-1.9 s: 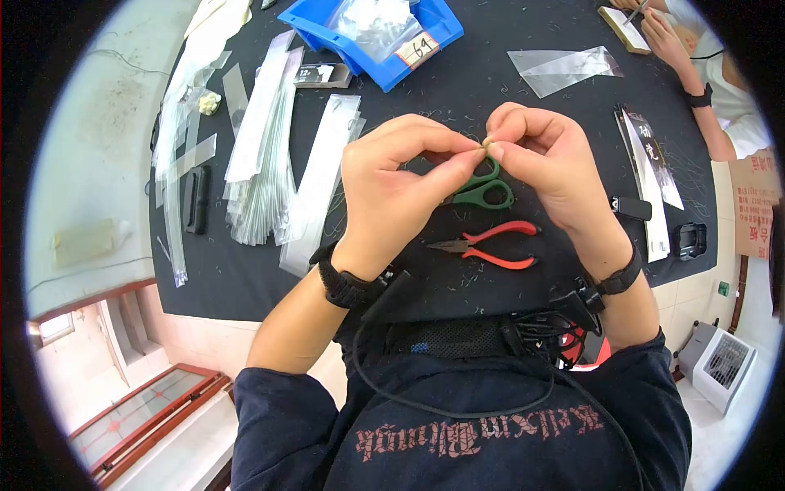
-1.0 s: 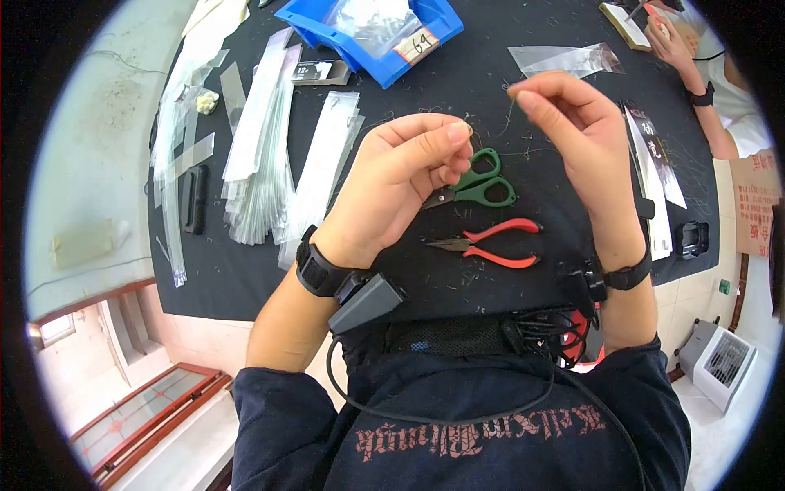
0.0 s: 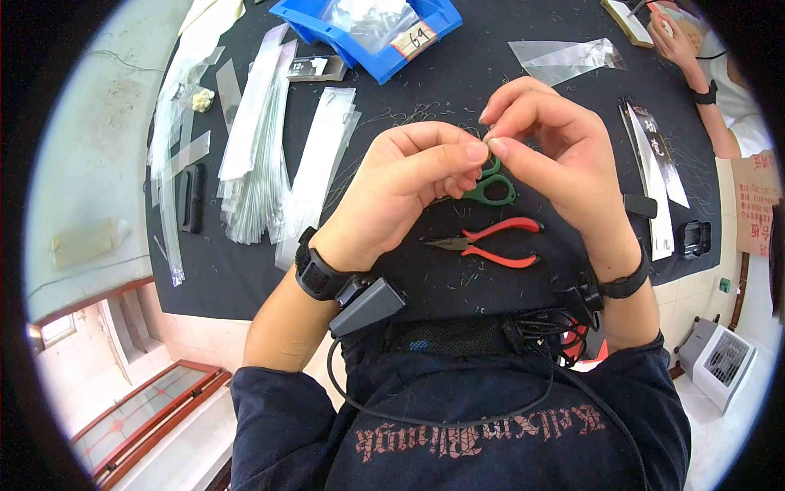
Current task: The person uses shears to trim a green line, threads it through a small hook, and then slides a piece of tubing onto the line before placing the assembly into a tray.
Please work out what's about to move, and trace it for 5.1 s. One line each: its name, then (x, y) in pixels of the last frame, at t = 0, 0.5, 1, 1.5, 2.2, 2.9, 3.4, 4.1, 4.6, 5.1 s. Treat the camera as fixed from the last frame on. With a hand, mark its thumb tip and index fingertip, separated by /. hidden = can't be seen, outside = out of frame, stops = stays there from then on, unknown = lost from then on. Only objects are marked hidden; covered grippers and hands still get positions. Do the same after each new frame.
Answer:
thin green line with small hook: (487, 142) (492, 136) (483, 133) (492, 153) (422, 110) (435, 138) (474, 140) (480, 128) (466, 165) (469, 154)
green-handled scissors: (478, 187) (478, 187) (478, 187) (478, 187) (478, 187) (478, 187) (517, 196) stops
left hand: (471, 147)/(483, 154) (474, 151)/(478, 160) (463, 133)/(469, 141) (481, 157)/(482, 164) (362, 75)/(397, 90) (345, 72)/(377, 91) (413, 149)/(409, 140) (419, 154)/(410, 148) (458, 162)/(451, 168) (454, 150)/(444, 167)
right hand: (498, 149)/(499, 146) (504, 140)/(510, 134) (525, 107)/(524, 90) (503, 146)/(506, 136) (515, 76)/(517, 70) (488, 146)/(489, 134) (540, 166)/(531, 153) (528, 124)/(525, 116) (488, 177)/(482, 155) (495, 165)/(492, 154)

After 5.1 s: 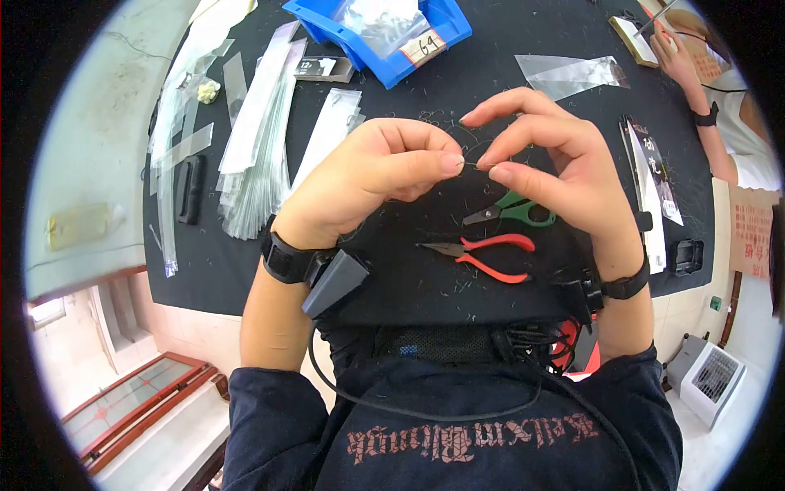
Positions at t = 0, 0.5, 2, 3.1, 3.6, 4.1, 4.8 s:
thin green line with small hook: (471, 163) (475, 158) (488, 172) (503, 154) (492, 159) (491, 163) (485, 175)
left hand: (456, 159)/(445, 175) (457, 147)/(450, 173) (475, 158)/(472, 185) (480, 170)/(481, 179) (482, 165)/(481, 168) (479, 166)/(484, 166) (477, 172)/(467, 185)
right hand: (495, 176)/(493, 165) (502, 173)/(498, 164) (500, 161)/(508, 167) (515, 138)/(532, 157) (498, 149)/(502, 156) (500, 160)/(499, 151) (494, 173)/(497, 165)

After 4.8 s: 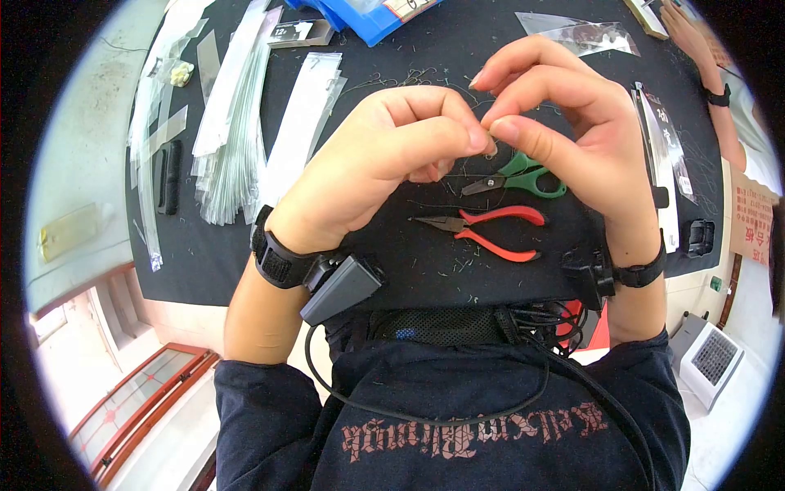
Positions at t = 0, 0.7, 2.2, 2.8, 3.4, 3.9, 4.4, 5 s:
thin green line with small hook: (489, 137) (494, 117) (496, 127) (480, 121) (496, 137) (493, 143) (493, 148) (503, 141)
left hand: (481, 132)/(467, 149) (478, 117)/(478, 130) (471, 135)/(471, 117) (463, 123)/(462, 121) (481, 134)/(481, 133) (479, 146)/(476, 147) (476, 132)/(471, 135) (481, 138)/(481, 136)
right hand: (500, 134)/(504, 126) (507, 122)/(510, 124) (511, 133)/(523, 139) (505, 123)/(503, 113) (504, 139)/(513, 126) (499, 146)/(511, 136) (501, 148)/(522, 138) (510, 138)/(523, 133)

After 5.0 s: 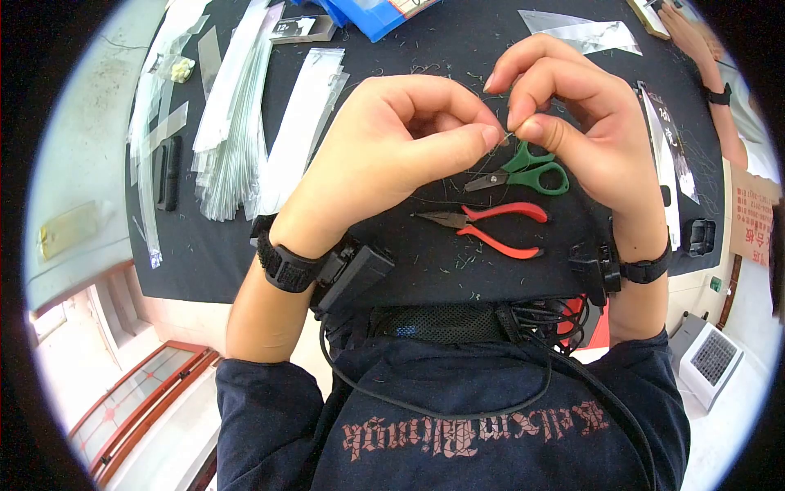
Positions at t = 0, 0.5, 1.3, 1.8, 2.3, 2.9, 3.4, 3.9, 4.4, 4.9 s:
thin green line with small hook: (507, 136) (507, 119) (465, 110) (478, 131) (523, 115) (531, 133) (528, 140) (521, 122) (476, 139) (491, 144)
left hand: (485, 133)/(485, 132) (491, 131)/(487, 131) (437, 63)/(442, 61) (444, 126)/(433, 121) (432, 142)/(467, 124) (315, 344)/(328, 338) (341, 328)/(355, 316) (354, 103)/(350, 87) (413, 130)/(417, 111) (464, 151)/(459, 136)
right hand: (514, 133)/(527, 129) (519, 115)/(519, 103) (519, 140)/(521, 127) (519, 129)/(521, 115) (544, 102)/(547, 88) (583, 82)/(553, 108) (550, 113)/(546, 100) (546, 105)/(544, 93) (530, 138)/(538, 125) (523, 141)/(528, 130)

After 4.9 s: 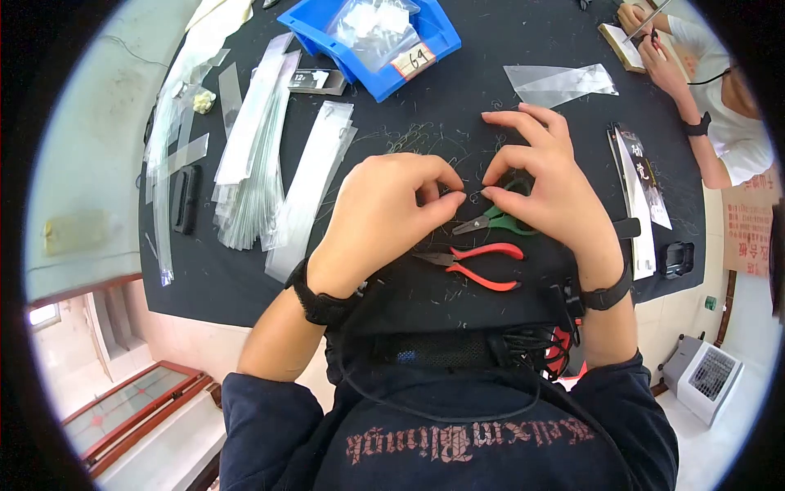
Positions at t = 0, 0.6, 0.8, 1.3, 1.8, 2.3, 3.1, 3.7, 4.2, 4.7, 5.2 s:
thin green line with small hook: (473, 194) (479, 194) (479, 196) (479, 208) (481, 215) (482, 221) (486, 229) stops
left hand: (450, 200)/(447, 188) (461, 201)/(457, 197) (462, 197)/(455, 199) (470, 202)/(460, 217) (474, 206)/(464, 223) (476, 206)/(467, 228) (474, 226)/(461, 209) (474, 229)/(461, 212) unknown
right hand: (502, 189)/(505, 180) (504, 194)/(510, 189) (504, 195)/(512, 188) (500, 206)/(493, 189) (497, 212)/(494, 198) (498, 214)/(497, 205) (512, 224)/(507, 206) (504, 242)/(501, 219) (505, 238)/(502, 221) (506, 233)/(505, 220) (510, 229)/(507, 219)

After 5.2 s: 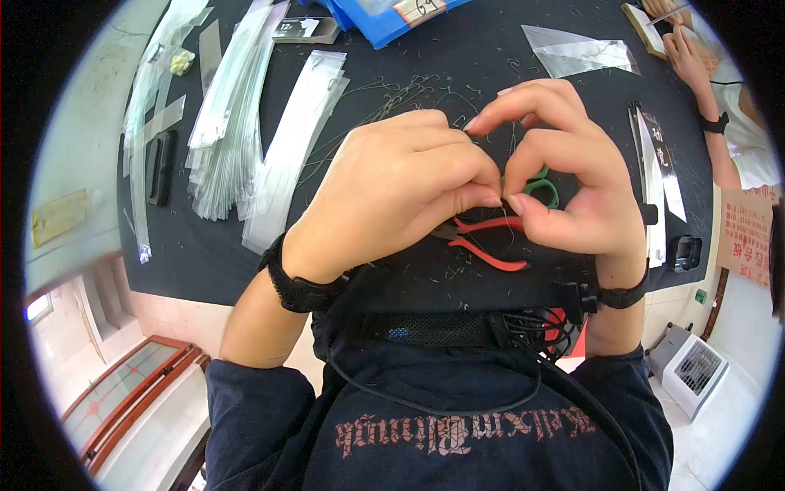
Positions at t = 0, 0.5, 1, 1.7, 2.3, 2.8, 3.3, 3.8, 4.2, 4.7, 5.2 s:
thin green line with small hook: (504, 205) (495, 197) (499, 199) (503, 187) (499, 177) (494, 171) (494, 179) (494, 182) (498, 189) (502, 176) (472, 118)
left hand: (480, 197)/(475, 184) (478, 191)/(470, 178) (480, 195)/(472, 184) (484, 190)/(476, 179) (477, 176)/(470, 165) (476, 172)/(467, 164) (476, 179)/(466, 172) (477, 182)/(467, 178) (478, 198)/(472, 192) (481, 184)/(476, 184) (434, 104)/(438, 106)
right hand: (530, 203)/(529, 192) (509, 203)/(515, 192) (515, 205)/(516, 193) (506, 191)/(516, 177) (503, 183)/(512, 174) (502, 177)/(508, 169) (506, 187)/(513, 175) (509, 189)/(515, 179) (509, 184)/(514, 171) (519, 170)/(519, 160) (522, 140)/(523, 129)

